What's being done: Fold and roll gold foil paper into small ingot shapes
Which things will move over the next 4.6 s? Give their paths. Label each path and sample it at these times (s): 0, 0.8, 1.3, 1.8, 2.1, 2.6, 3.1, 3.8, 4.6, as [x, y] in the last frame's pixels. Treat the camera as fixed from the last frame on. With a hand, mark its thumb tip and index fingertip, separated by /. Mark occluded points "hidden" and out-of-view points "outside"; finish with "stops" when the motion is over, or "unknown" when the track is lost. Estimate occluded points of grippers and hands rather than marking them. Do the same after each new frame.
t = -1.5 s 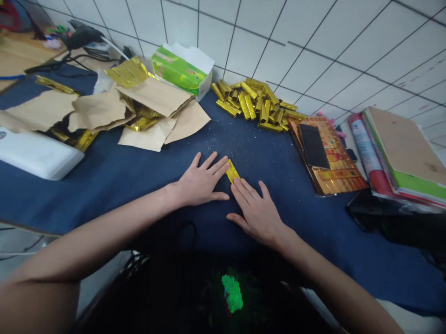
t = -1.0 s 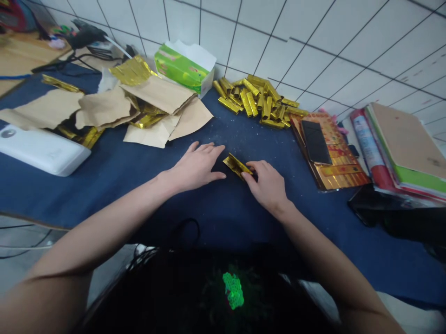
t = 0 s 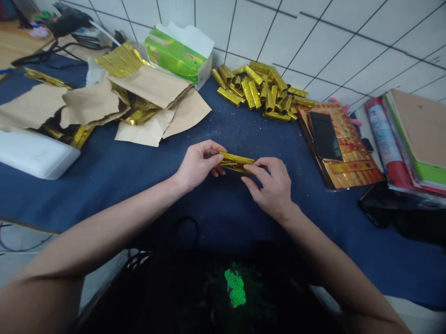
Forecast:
folded gold foil paper strip: [236, 163] [232, 168] [230, 168] [230, 169] [230, 170] [227, 171] [226, 170] [227, 173] [229, 173]
left hand: [226, 157]/[226, 154] [218, 175]/[221, 176] [216, 170]/[220, 173] [217, 170]/[215, 173] [217, 171]/[214, 175] [216, 172]/[209, 175] [214, 172]/[207, 174] [215, 173]/[208, 174] [234, 215]/[230, 184]
right hand: [246, 177]/[245, 169] [243, 178]/[239, 177] [244, 175]/[240, 176] [243, 174]/[240, 174] [241, 175]/[237, 178] [240, 174]/[242, 174] [239, 175]/[239, 176] [240, 181]/[241, 185] [238, 195]/[237, 184]

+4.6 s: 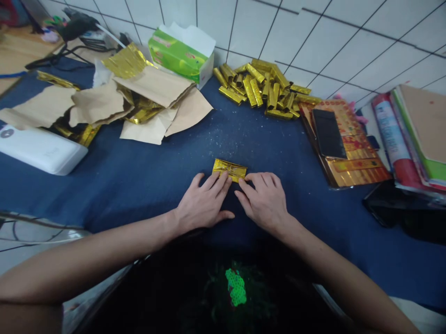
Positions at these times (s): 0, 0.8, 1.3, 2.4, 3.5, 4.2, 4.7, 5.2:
folded gold foil paper strip: [230, 170] [230, 170] [230, 170] [225, 170] [230, 177] stops
left hand: [234, 212]/[232, 181] [230, 216]/[229, 181] [230, 214]/[230, 180] [229, 214]/[228, 179] [218, 181]/[229, 172] [215, 184]/[230, 180] [219, 183]/[228, 181] [220, 182]/[231, 178]
right hand: [239, 191]/[238, 181] [235, 207]/[231, 188] [232, 209]/[231, 187] [229, 185]/[226, 171] [240, 186]/[233, 187] [241, 189]/[235, 190] [239, 180]/[237, 184] [239, 178]/[236, 179]

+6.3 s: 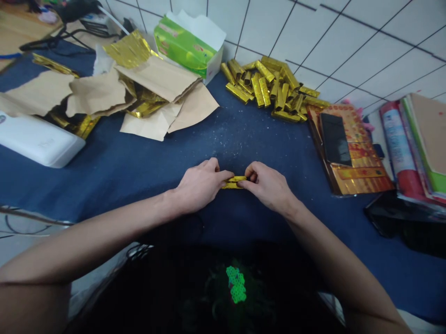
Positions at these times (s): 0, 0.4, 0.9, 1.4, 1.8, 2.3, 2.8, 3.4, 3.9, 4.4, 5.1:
folded gold foil paper strip: [235, 182] [235, 180] [246, 157] [244, 155] [243, 154] [243, 155] [245, 156] [245, 157] [243, 156] [243, 155] [247, 157]
left hand: [224, 181]/[233, 175] [224, 178]/[223, 177] [245, 146]/[246, 144] [252, 167]/[252, 144] [242, 181]/[242, 148] [241, 191]/[237, 154] [237, 185]/[238, 155] [245, 189]/[244, 156] [253, 203]/[250, 162] [253, 204]/[249, 161] [247, 182]/[244, 152]
right hand: [241, 182]/[247, 179] [241, 182]/[247, 181] [245, 171]/[251, 154] [232, 191]/[239, 159] [242, 186]/[242, 158] [247, 183]/[250, 157] [225, 184]/[234, 154] [242, 187]/[247, 160] [242, 185]/[249, 161] stops

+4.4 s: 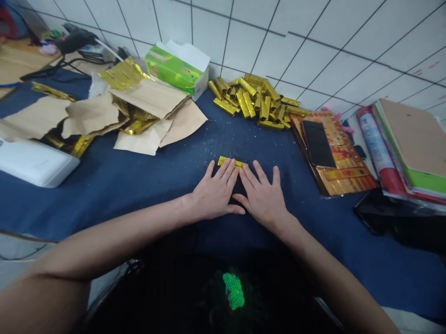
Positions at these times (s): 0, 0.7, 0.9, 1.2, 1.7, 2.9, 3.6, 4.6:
folded gold foil paper strip: [233, 164] [236, 166] [231, 164] [231, 164] [231, 166] [233, 166] [222, 161] [233, 166]
left hand: [245, 211]/[239, 169] [238, 190]/[234, 161] [229, 171]/[222, 159] [230, 176]/[222, 160] [230, 183]/[224, 166] [237, 193]/[239, 169] [239, 200]/[237, 168] [236, 196]/[236, 168]

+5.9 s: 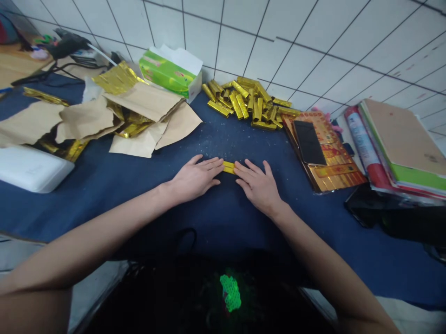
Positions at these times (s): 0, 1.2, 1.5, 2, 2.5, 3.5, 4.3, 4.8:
folded gold foil paper strip: [229, 167] [230, 164] [230, 166] [229, 166] [229, 166] [228, 154] [235, 158] [231, 158]
left hand: [219, 181]/[225, 168] [220, 163]/[221, 164] [218, 168]/[218, 169] [217, 165]/[218, 167] [219, 169]/[218, 165] [240, 163]/[234, 162] [231, 156]/[222, 161] [226, 150]/[220, 159]
right hand: [239, 179]/[232, 171] [240, 163]/[238, 167] [240, 166]/[239, 169] [240, 164]/[239, 168] [238, 165]/[239, 164] [231, 165]/[235, 180] [245, 156]/[246, 173] [241, 158]/[244, 174]

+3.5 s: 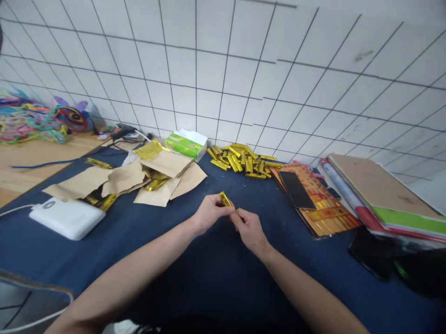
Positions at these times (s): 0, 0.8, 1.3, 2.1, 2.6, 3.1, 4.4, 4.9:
folded gold foil paper strip: [228, 202] [233, 205] [231, 206] [228, 214] [226, 215] [225, 210] [226, 209] [229, 211]
left hand: [237, 210]/[233, 209] [230, 204]/[223, 208] [226, 199]/[222, 206] [231, 204]/[225, 211] [225, 202]/[221, 210] [223, 200]/[217, 208] [231, 208]/[227, 212] [232, 205]/[227, 215]
right hand: [231, 211]/[235, 226] [241, 204]/[244, 219] [239, 205]/[243, 219] [226, 216]/[231, 231] [224, 218]/[229, 232] [228, 214]/[233, 227] [232, 213]/[231, 225] [228, 217]/[230, 229]

